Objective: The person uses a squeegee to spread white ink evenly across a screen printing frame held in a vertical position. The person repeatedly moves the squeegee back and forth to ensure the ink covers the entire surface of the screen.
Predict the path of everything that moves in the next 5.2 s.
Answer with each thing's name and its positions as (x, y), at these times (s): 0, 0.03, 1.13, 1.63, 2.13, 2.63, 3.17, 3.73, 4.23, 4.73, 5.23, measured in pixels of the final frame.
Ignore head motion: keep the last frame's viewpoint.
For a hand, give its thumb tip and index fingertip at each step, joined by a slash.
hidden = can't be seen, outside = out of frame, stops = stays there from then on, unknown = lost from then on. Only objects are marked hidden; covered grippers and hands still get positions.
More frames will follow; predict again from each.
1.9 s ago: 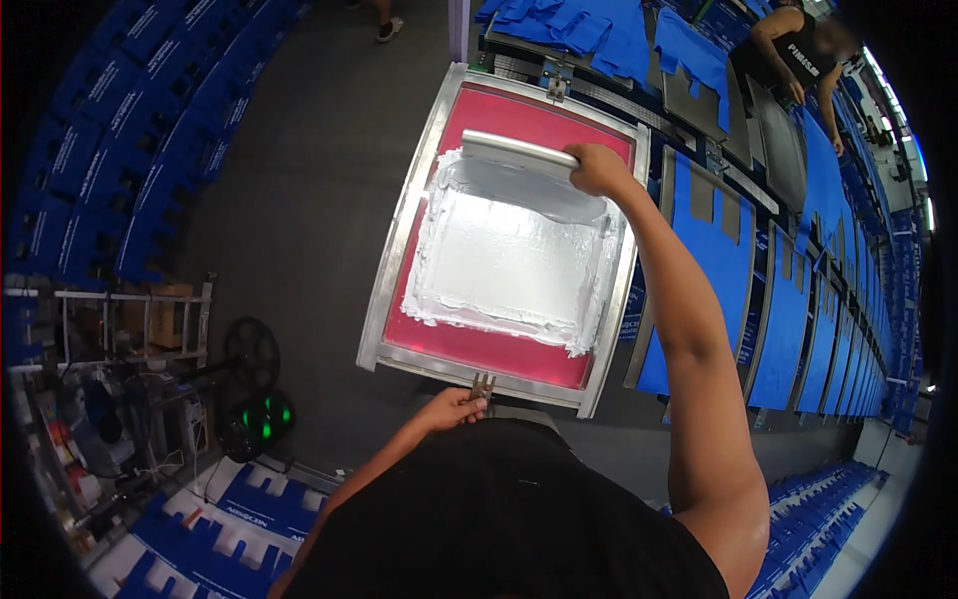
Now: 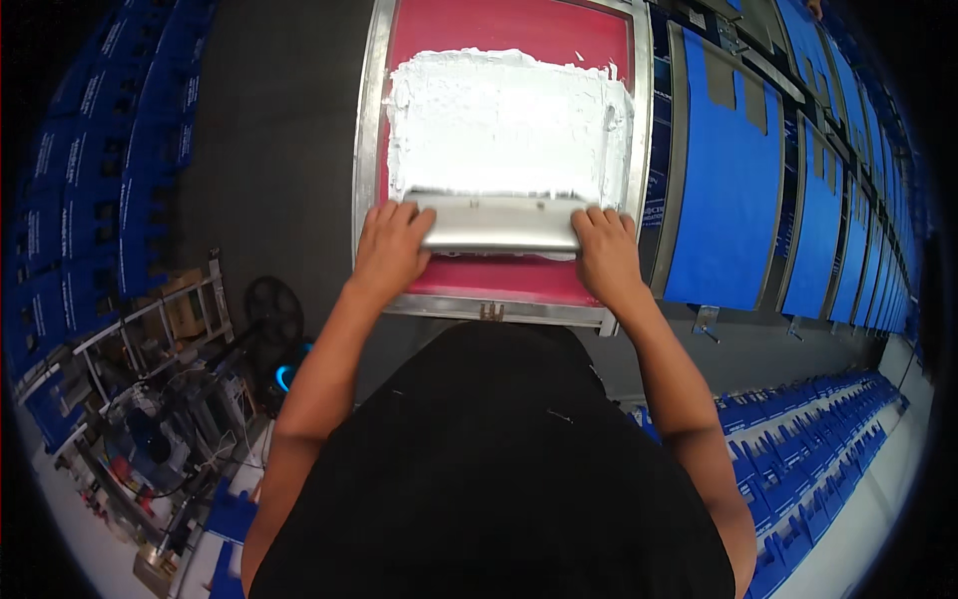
metal-handled squeegee: (498, 225) (498, 239) (502, 232) (511, 131) (518, 100) (516, 108) (510, 140) (503, 55) (503, 69) (501, 264) (509, 193)
left hand: (423, 241)/(430, 210) (422, 255)/(428, 225) (416, 227)/(424, 200) (435, 144)/(434, 124) (443, 109)/(440, 94) (437, 115)/(439, 99) (428, 140)/(436, 121) (480, 324)/(464, 329) (505, 334)/(501, 352) (505, 321)/(500, 336) (343, 215)/(332, 206)
right hand: (593, 242)/(581, 223) (594, 254)/(582, 234) (596, 235)/(583, 212) (606, 162)/(590, 140) (606, 134)/(593, 112) (602, 138)/(588, 114) (599, 161)/(583, 136) (611, 71)/(588, 47) (575, 85)/(550, 59) (560, 283)/(553, 263) (592, 217)/(600, 202)

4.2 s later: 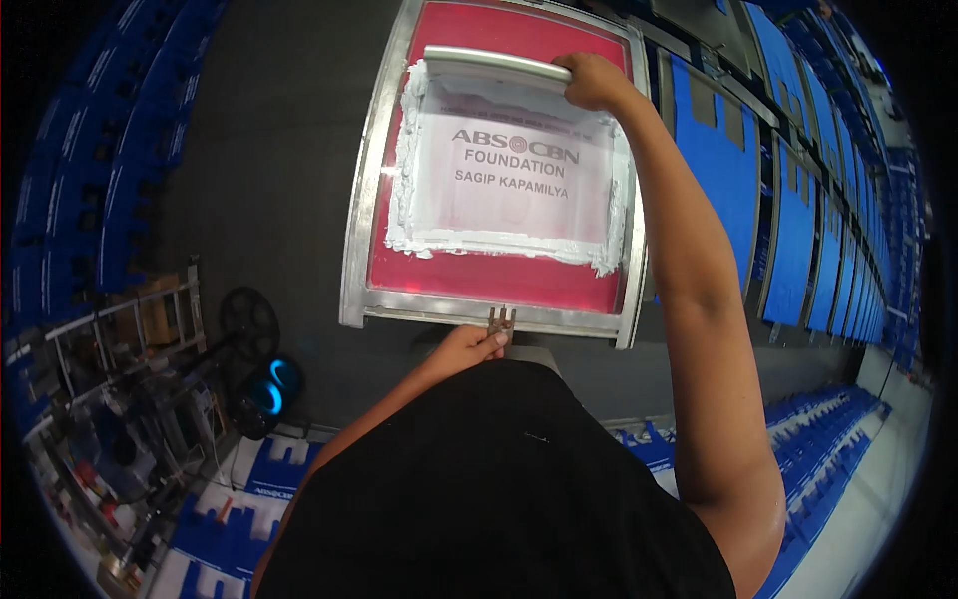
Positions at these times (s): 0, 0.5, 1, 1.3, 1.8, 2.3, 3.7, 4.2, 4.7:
metal-handled squeegee: (509, 76) (505, 257) (511, 192) (538, 207) (704, 247) (698, 232) (727, 268) (713, 263) (703, 313)
red screen printing frame with aluminum border: (509, 159) (510, 148) (512, 153) (536, 172) (702, 218) (694, 212) stops
left hand: (504, 335)/(498, 356) (501, 325)/(494, 343) (343, 206)/(330, 199) (360, 220)/(353, 210) (612, 243)/(595, 228) (602, 235)/(587, 227) (697, 253)/(701, 243) (668, 260)/(679, 240) (664, 311)/(676, 295)
right hand: (575, 94)/(552, 71) (563, 276)/(557, 256) (590, 216)/(595, 204) (627, 231)/(629, 217) (753, 273)/(753, 260) (747, 258)/(744, 246) (761, 286)/(757, 268) (748, 274)/(745, 259) (736, 315)/(732, 300)

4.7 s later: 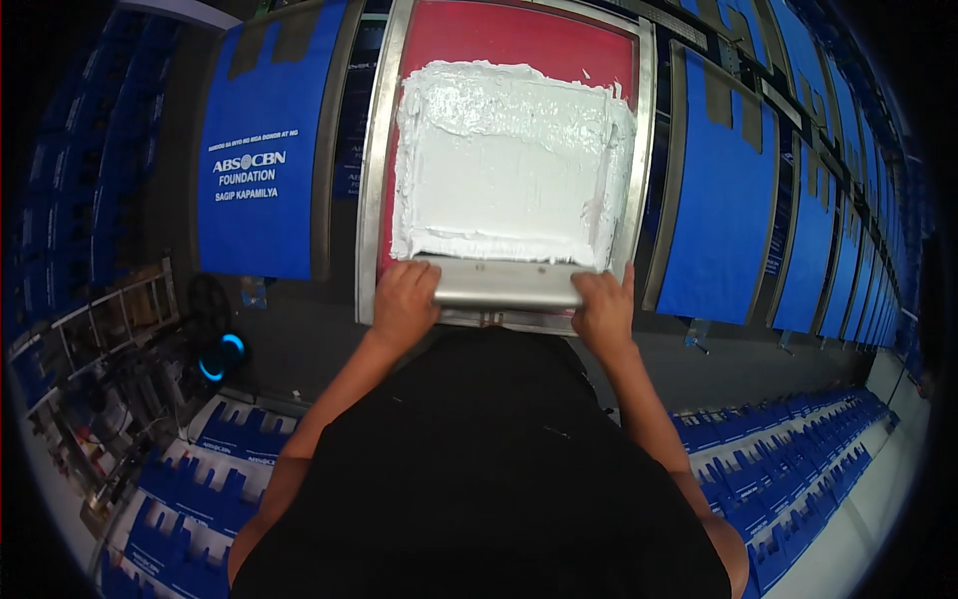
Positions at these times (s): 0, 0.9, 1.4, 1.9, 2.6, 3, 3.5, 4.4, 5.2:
metal-handled squeegee: (506, 285) (522, 116) (523, 111) (515, 129) (505, 69) (503, 166) (500, 250) (693, 247) (680, 230)
red screen printing frame with aluminum border: (512, 157) (512, 157) (512, 157) (512, 157) (507, 157) (511, 153) (503, 156) (688, 203) (677, 202)
left hand: (430, 281)/(437, 261) (444, 125)/(442, 107) (443, 114)/(443, 96) (441, 131)/(442, 111) (496, 336)/(490, 348) (503, 332)/(498, 354) (490, 324)/(470, 345) (573, 237)/(559, 216) (580, 221)/(560, 206)
right hand: (589, 291)/(578, 269) (607, 150)/(594, 126) (606, 142)/(592, 120) (602, 157)/(588, 136) (586, 80)/(563, 53) (574, 186)/(554, 157) (590, 268)/(596, 241) (745, 276)/(746, 261) (733, 255)/(731, 241)

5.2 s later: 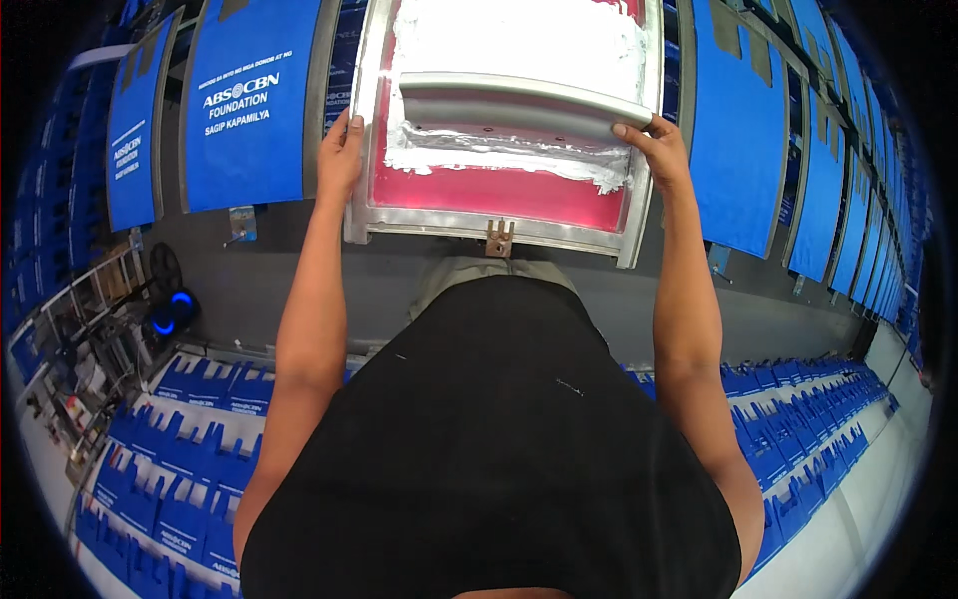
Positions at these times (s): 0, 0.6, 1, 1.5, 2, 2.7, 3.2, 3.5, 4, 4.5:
metal-handled squeegee: (522, 106) (536, 146) (531, 105) (516, 141) (515, 129) (520, 55) (515, 101) (515, 86) (524, 14) (512, 177)
left hand: (360, 117)/(355, 110) (392, 119)/(367, 93) (438, 91)/(441, 76) (418, 152)/(426, 120) (422, 143)/(432, 118) (432, 58)/(434, 42) (426, 100)/(431, 82) (427, 85)/(424, 65) (448, 19)/(443, 4) (414, 179)/(428, 156)
right hand: (616, 130)/(620, 116) (632, 168)/(635, 144) (639, 131)/(624, 107) (624, 160)/(608, 134) (610, 155)/(598, 134) (613, 83)/(599, 64) (611, 122)/(597, 102) (619, 109)/(601, 88) (619, 40)/(602, 23) (611, 192)/(596, 172)

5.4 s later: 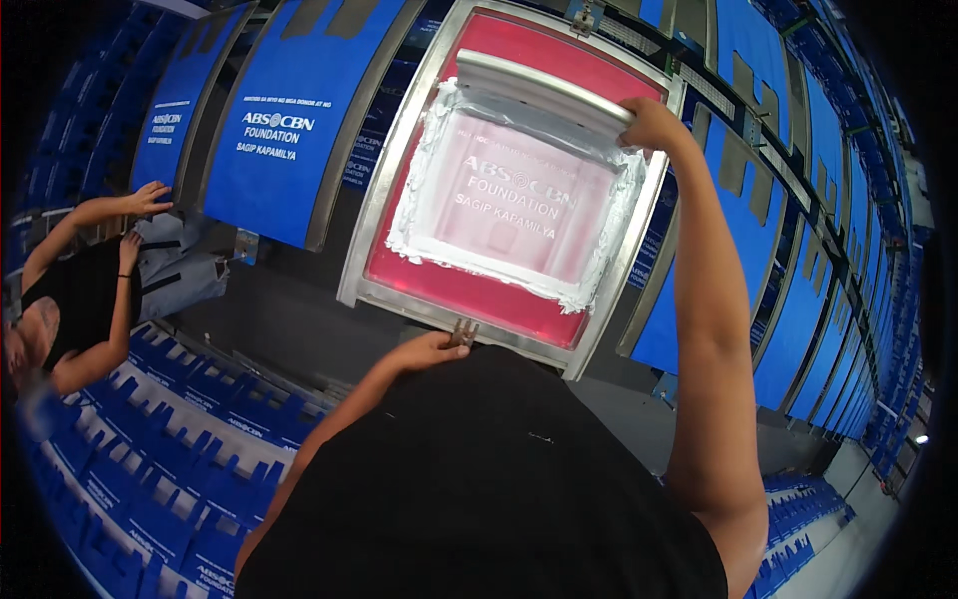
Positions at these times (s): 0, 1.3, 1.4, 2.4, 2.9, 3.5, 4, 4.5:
metal-handled squeegee: (545, 97) (525, 210) (509, 200) (555, 206) (550, 213) (530, 277) (556, 141) (512, 301)
red screen printing frame with aluminum border: (521, 181) (528, 185) (507, 179) (541, 181) (539, 189) (536, 189) (544, 186) (544, 186)
left hand: (466, 347)/(454, 357) (376, 200)/(360, 196) (362, 195)/(349, 181) (399, 195)/(395, 181) (396, 192)/(396, 181) (450, 289)/(447, 233) (475, 142)/(485, 121) (433, 297)/(443, 274)
right hand: (624, 134)/(615, 107) (603, 257)/(609, 242) (590, 240)/(595, 225) (638, 257)/(645, 240) (635, 254)/(643, 236) (620, 320)/(617, 293) (639, 187)/(632, 166) (593, 337)/(589, 313)

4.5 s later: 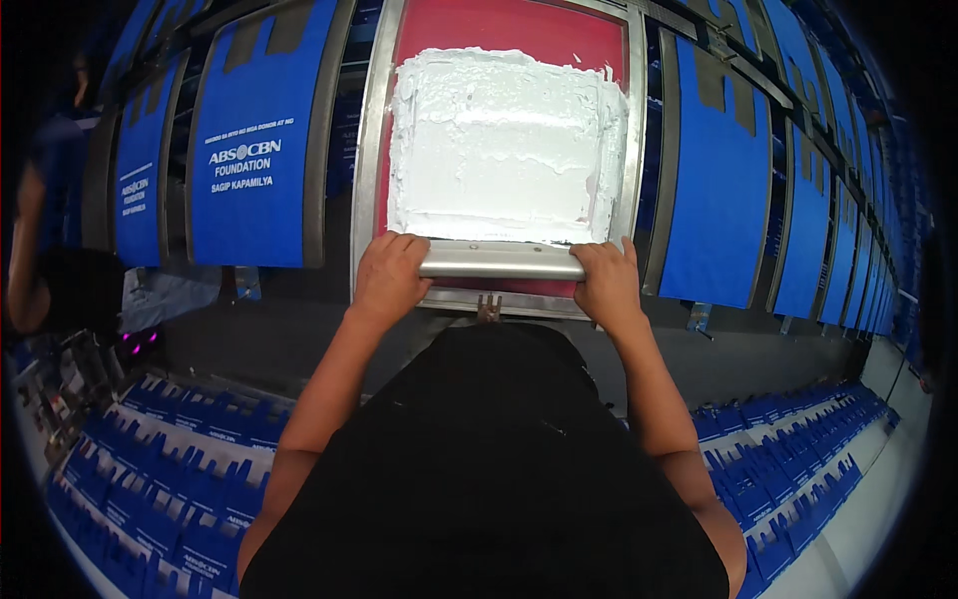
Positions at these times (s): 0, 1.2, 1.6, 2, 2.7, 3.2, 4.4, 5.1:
metal-handled squeegee: (500, 261) (506, 154) (508, 107) (498, 235) (501, 48) (496, 61) (504, 183) (696, 228)
red screen printing frame with aluminum border: (506, 147) (506, 147) (506, 147) (506, 147) (506, 147) (494, 149) (505, 148) (683, 192)
left hand: (421, 277)/(426, 251) (422, 159)/(423, 137) (428, 113)/(430, 97) (415, 230)/(428, 211) (464, 283)/(444, 290) (496, 323)/(496, 341) (350, 204)/(346, 195) (602, 233)/(589, 218)
right hand: (587, 278)/(578, 256) (599, 172)/(584, 150) (592, 132)/(578, 115) (587, 242)/(572, 217) (602, 67)/(581, 46) (570, 76)/(546, 54) (595, 199)/(596, 183) (749, 247)/(750, 233)

